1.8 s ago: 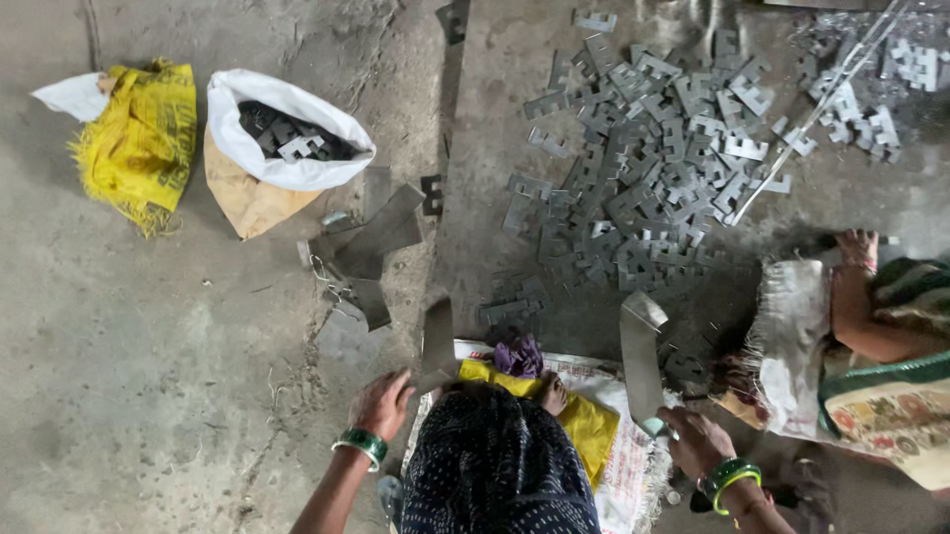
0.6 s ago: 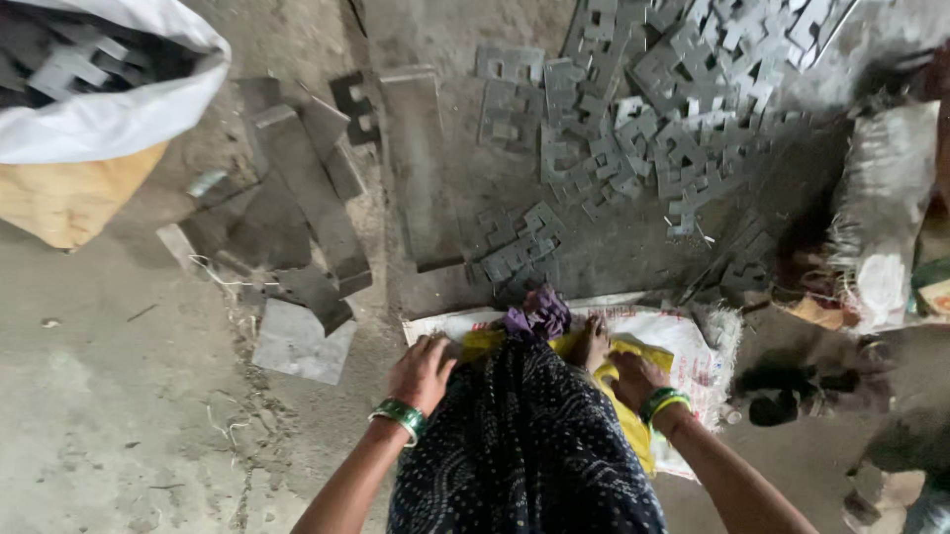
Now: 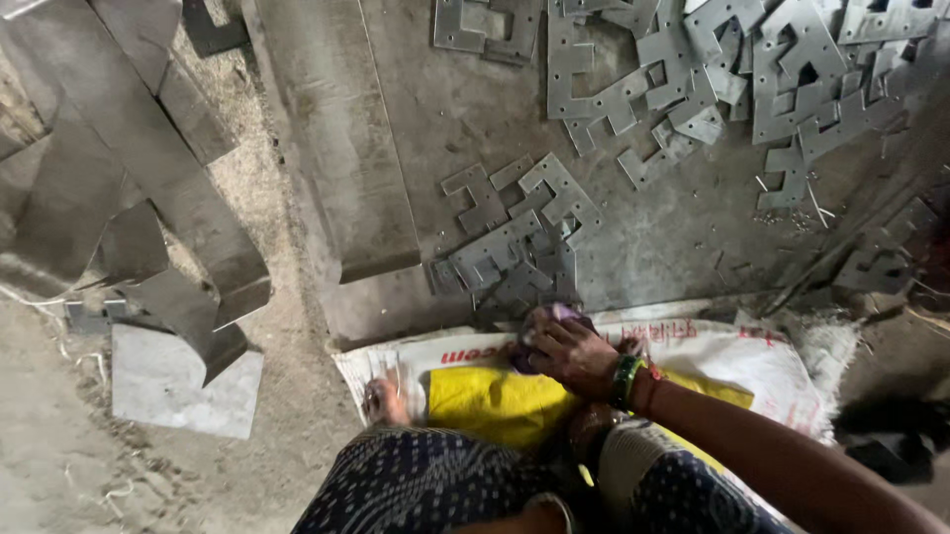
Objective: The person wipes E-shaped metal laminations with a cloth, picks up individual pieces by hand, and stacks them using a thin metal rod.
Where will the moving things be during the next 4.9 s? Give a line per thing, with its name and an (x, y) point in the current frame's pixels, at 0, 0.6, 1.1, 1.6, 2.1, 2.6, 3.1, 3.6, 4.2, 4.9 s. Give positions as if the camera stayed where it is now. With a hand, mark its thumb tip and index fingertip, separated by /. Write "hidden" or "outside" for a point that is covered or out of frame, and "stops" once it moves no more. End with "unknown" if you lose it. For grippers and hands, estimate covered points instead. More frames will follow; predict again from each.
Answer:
purple cloth: (546, 335) (771, 338) (769, 458) (780, 478) stops
stack of E-shaped laminations: hidden hidden hidden hidden (444, 153) (488, 159) (475, 186) (466, 179) (502, 161) (400, 151)
E-shaped metal lamination: hidden hidden hidden hidden hidden hidden hidden (575, 167) (562, 169) (607, 164)
left hand: (554, 457)/(543, 451) (529, 294)/(535, 285) (487, 233)/(478, 202) (501, 244)/(490, 195) (431, 142)/(452, 126) (430, 103)/(499, 121) (402, 149)/(455, 144) (475, 185)/(456, 132) (519, 186)/(498, 126) (420, 145)/(399, 103)
right hand: (548, 373)/(526, 358) (746, 306)/(751, 293) (734, 379)/(728, 366) (616, 206)/(611, 165) (540, 200)/(570, 143) (621, 163)/(619, 138) (527, 184)/(555, 147) (602, 167)/(609, 148) (589, 186)/(595, 159) (639, 164)/(670, 123)

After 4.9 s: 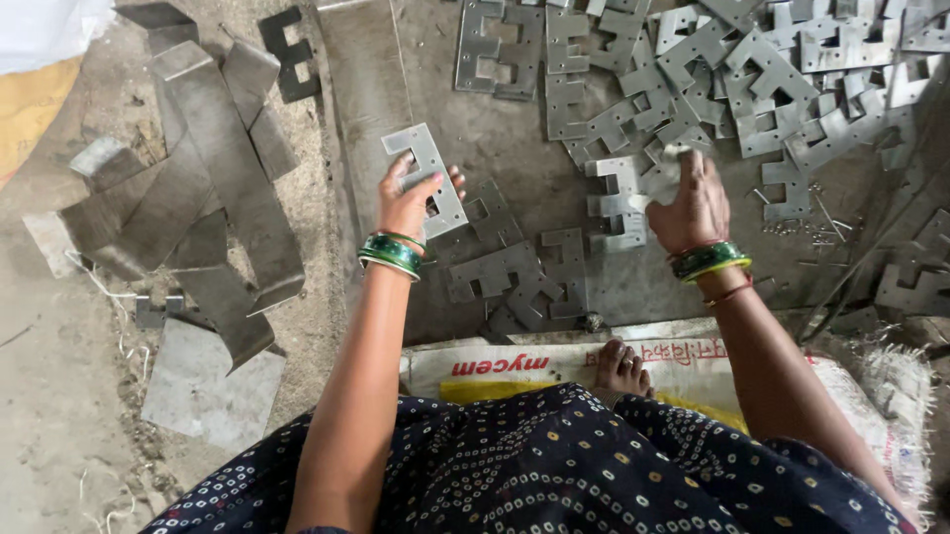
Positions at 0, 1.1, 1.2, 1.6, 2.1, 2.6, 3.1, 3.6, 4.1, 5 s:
stack of E-shaped laminations: (427, 181) (427, 198) (425, 197) (420, 205) (432, 202) (468, 213) (499, 232) (522, 224) (529, 221) (485, 218)
E-shaped metal lamination: hidden hidden hidden hidden hidden (672, 227) (668, 203) (619, 203) (565, 205) hidden
left hand: (444, 173)/(429, 144) (446, 189)/(440, 167) (444, 189)/(438, 167) (437, 198)/(431, 175) (448, 196)/(443, 172) (479, 213)/(476, 194) (508, 232)/(506, 212) (529, 230)/(523, 200) (536, 212)/(522, 191) (488, 209)/(482, 198)
right hand: (647, 202)/(671, 163) (652, 229)/(673, 186) (589, 265)/(587, 244) (540, 309)/(536, 306) (683, 213)/(701, 187) (674, 224)/(699, 202) (681, 212)/(691, 196) (650, 220)/(646, 197) (597, 228)/(597, 208) (660, 216)/(674, 194)

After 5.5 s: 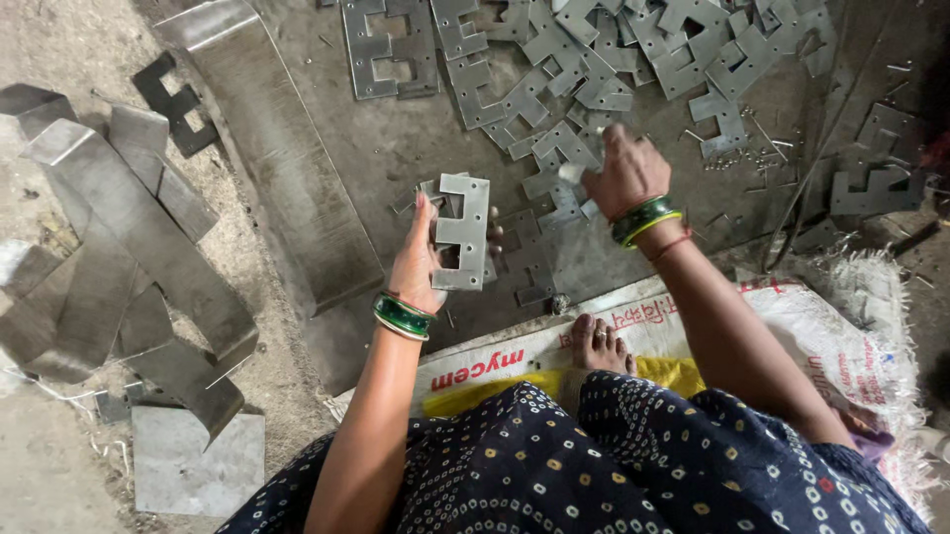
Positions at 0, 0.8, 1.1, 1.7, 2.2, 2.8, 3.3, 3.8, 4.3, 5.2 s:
stack of E-shaped laminations: (460, 231) (454, 217) (449, 217) (447, 208) (442, 205) (447, 200) (487, 167) (404, 156) (424, 188) (411, 201)
E-shaped metal lamination: hidden (564, 167) (538, 174) hidden hidden hidden hidden hidden hidden hidden
E-shaped metal lamination: hidden hidden hidden (544, 163) (518, 170) (504, 179) (538, 131) (501, 84) (434, 164) hidden
left hand: (418, 199)/(465, 191) (435, 216)/(447, 178) (452, 213)/(425, 190) (446, 210)/(424, 192) (445, 210)/(422, 186) (456, 208)/(435, 188) (489, 172)/(454, 151) (399, 167)/(378, 141) (414, 186)/(400, 165) (333, 196)/(384, 181)
right hand: (589, 175)/(612, 140) (603, 173)/(595, 151) (572, 183)/(564, 161) (531, 193)/(572, 151) (553, 174)/(539, 151) (522, 189)/(525, 165) (565, 124)/(565, 116) (522, 86)/(517, 86) (447, 172)/(439, 137) (476, 166)/(483, 151)

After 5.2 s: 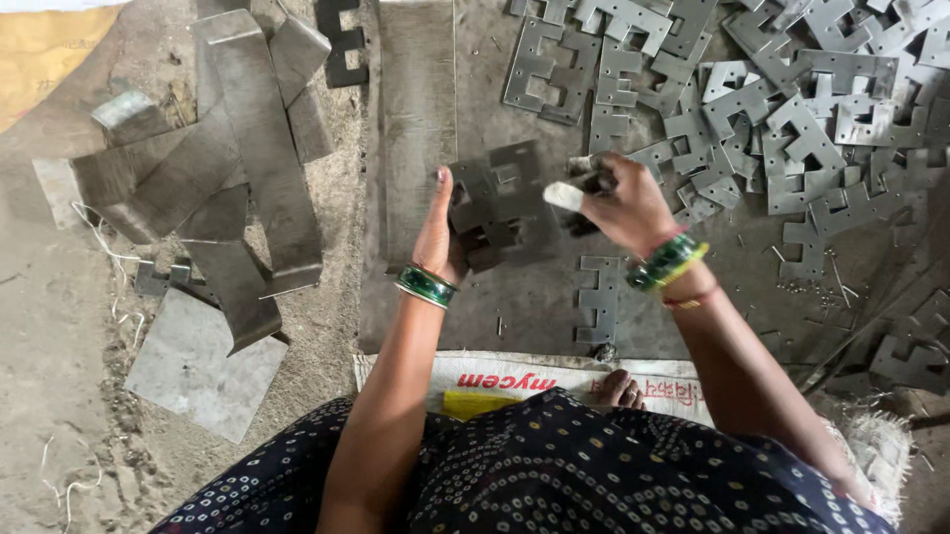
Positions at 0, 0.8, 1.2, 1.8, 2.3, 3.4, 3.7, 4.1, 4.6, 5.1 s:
stack of E-shaped laminations: (502, 206) (511, 216) (525, 227) (530, 252) (559, 231) (563, 246) (575, 238) (574, 246) (556, 261) (549, 264)
left hand: (441, 174)/(482, 179) (437, 183)/(508, 192) (465, 181)/(540, 196) (488, 203)/(545, 224) (519, 183)/(569, 205) (545, 210)/(572, 221) (546, 191)/(589, 212) (530, 187)/(585, 208) (528, 207)/(571, 224) (533, 233)/(554, 242)
right hand: (572, 200)/(579, 189) (592, 214)/(614, 201) (596, 294)/(621, 272) (730, 149)/(738, 114) (712, 178)/(712, 145) (690, 189)/(693, 171) (661, 253)/(702, 225) (662, 264)/(673, 242) (666, 239)/(691, 219) (658, 248)/(669, 232)

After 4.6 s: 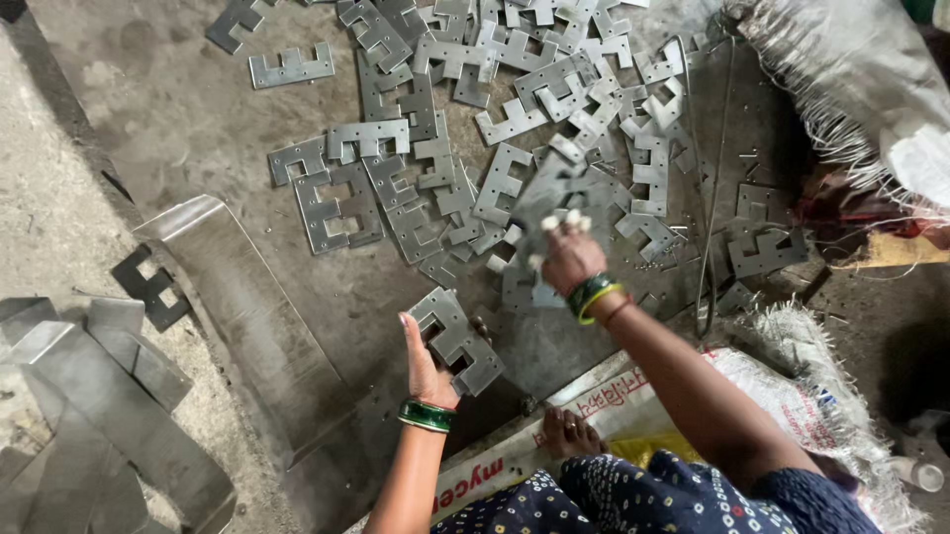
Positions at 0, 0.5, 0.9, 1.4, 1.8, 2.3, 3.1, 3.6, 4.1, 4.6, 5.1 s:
stack of E-shaped laminations: (456, 341) (459, 341) (458, 343) (460, 347) (469, 339) (461, 341) (449, 341) (452, 349) (463, 355) stops
left hand: (400, 315)/(451, 300) (426, 327)/(455, 317) (416, 328)/(460, 315) (416, 323)/(452, 317) (423, 320)/(460, 313) (430, 325)/(452, 315) (444, 333)/(438, 318) (391, 327)/(445, 314) (422, 336)/(456, 326) (406, 335)/(427, 323) (415, 335)/(449, 323)
right hand: (541, 256)/(551, 227) (531, 274)/(533, 255) (566, 221)/(584, 190) (560, 304)/(552, 281) (549, 310)/(538, 281) (554, 279)/(541, 260) (514, 301)/(504, 286) (511, 333)/(496, 335) (522, 333)/(535, 314) (541, 222)/(563, 209) (546, 260)/(517, 242)

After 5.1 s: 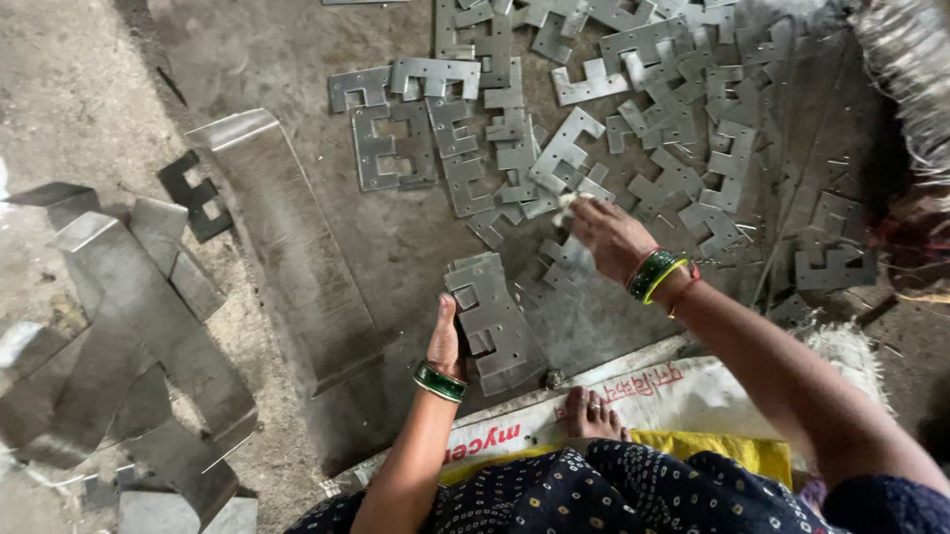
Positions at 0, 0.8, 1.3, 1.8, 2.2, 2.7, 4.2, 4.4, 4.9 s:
stack of E-shaped laminations: (490, 322) (478, 327) (473, 324) (470, 329) (458, 321) (461, 303) (454, 330) (455, 331) (471, 326)
E-shaped metal lamination: hidden hidden hidden hidden hidden hidden (526, 163) (510, 169) (462, 293)
left hand: (443, 291)/(477, 285) (435, 301)/(469, 291) (415, 302)/(467, 295) (427, 307)/(458, 298) (414, 304)/(461, 299) (424, 288)/(468, 279) (414, 318)/(453, 304) (415, 320)/(454, 303) (435, 310)/(463, 300)
right hand: (590, 238)/(564, 215) (598, 249)/(565, 240) (564, 269)/(550, 237) (546, 262)/(523, 250) (588, 155)/(561, 150) (534, 135)/(548, 105) (512, 186)/(543, 108) (504, 189)/(531, 113) (491, 280)/(473, 276)

